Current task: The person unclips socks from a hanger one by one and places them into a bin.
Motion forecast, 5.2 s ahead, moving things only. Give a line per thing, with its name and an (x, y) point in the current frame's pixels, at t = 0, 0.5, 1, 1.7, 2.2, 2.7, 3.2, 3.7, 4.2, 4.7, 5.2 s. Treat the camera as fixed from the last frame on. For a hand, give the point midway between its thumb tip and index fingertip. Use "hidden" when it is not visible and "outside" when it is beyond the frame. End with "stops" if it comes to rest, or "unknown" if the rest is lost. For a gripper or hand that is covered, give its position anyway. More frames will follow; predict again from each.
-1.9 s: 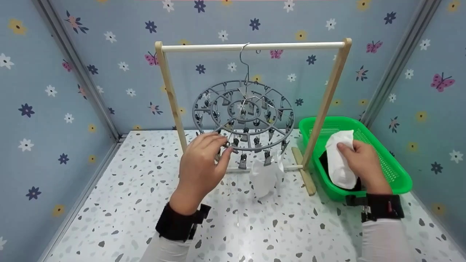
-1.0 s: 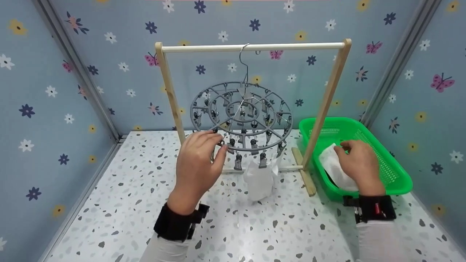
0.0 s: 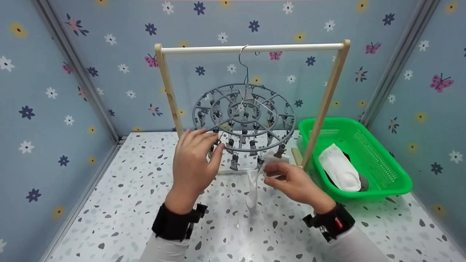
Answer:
white sock: (253, 188) (253, 190) (257, 191) (258, 193) (257, 196) (257, 198) (257, 198) (256, 197) (257, 197) (260, 198) (265, 199)
left hand: (216, 137) (217, 138) (218, 136) (248, 159) (257, 166) (258, 158) (258, 158) (258, 160) (258, 160) stops
right hand: (258, 172) (252, 176) (251, 185) (252, 190) (255, 194) (253, 197) (250, 197) (249, 192) (252, 192) (255, 194) (262, 195)

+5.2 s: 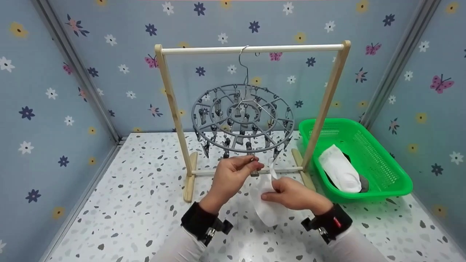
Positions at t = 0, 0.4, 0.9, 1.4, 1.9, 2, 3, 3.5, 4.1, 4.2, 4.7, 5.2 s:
white sock: (265, 200) (266, 199) (267, 199) (266, 200) (272, 198) (276, 196) (340, 159) (334, 166) stops
left hand: (255, 158) (252, 155) (247, 157) (246, 149) (242, 148) (240, 147) (238, 146) (237, 146) (232, 144) stops
right hand: (262, 196) (263, 195) (264, 195) (266, 194) (268, 191) (271, 188) (335, 141) (334, 148) (305, 151) (299, 155) (271, 168) (258, 173)

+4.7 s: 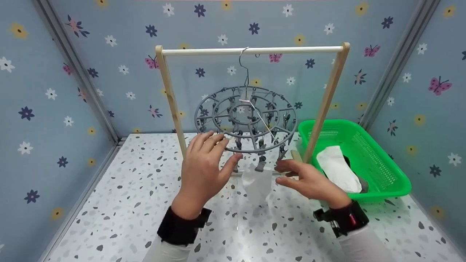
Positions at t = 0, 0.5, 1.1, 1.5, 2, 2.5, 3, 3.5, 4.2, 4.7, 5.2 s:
white sock: (257, 186) (257, 186) (250, 187) (252, 194) (254, 198) (256, 198) (254, 199) (256, 198) (260, 199) (268, 196) (286, 191)
left hand: (230, 144) (229, 143) (235, 144) (240, 150) (250, 166) (256, 159) (256, 163) (256, 161) (254, 162) (254, 161) (253, 158)
right hand: (271, 169) (258, 174) (248, 184) (247, 187) (252, 194) (255, 195) (249, 195) (253, 193) (258, 193) (266, 192) (284, 183)

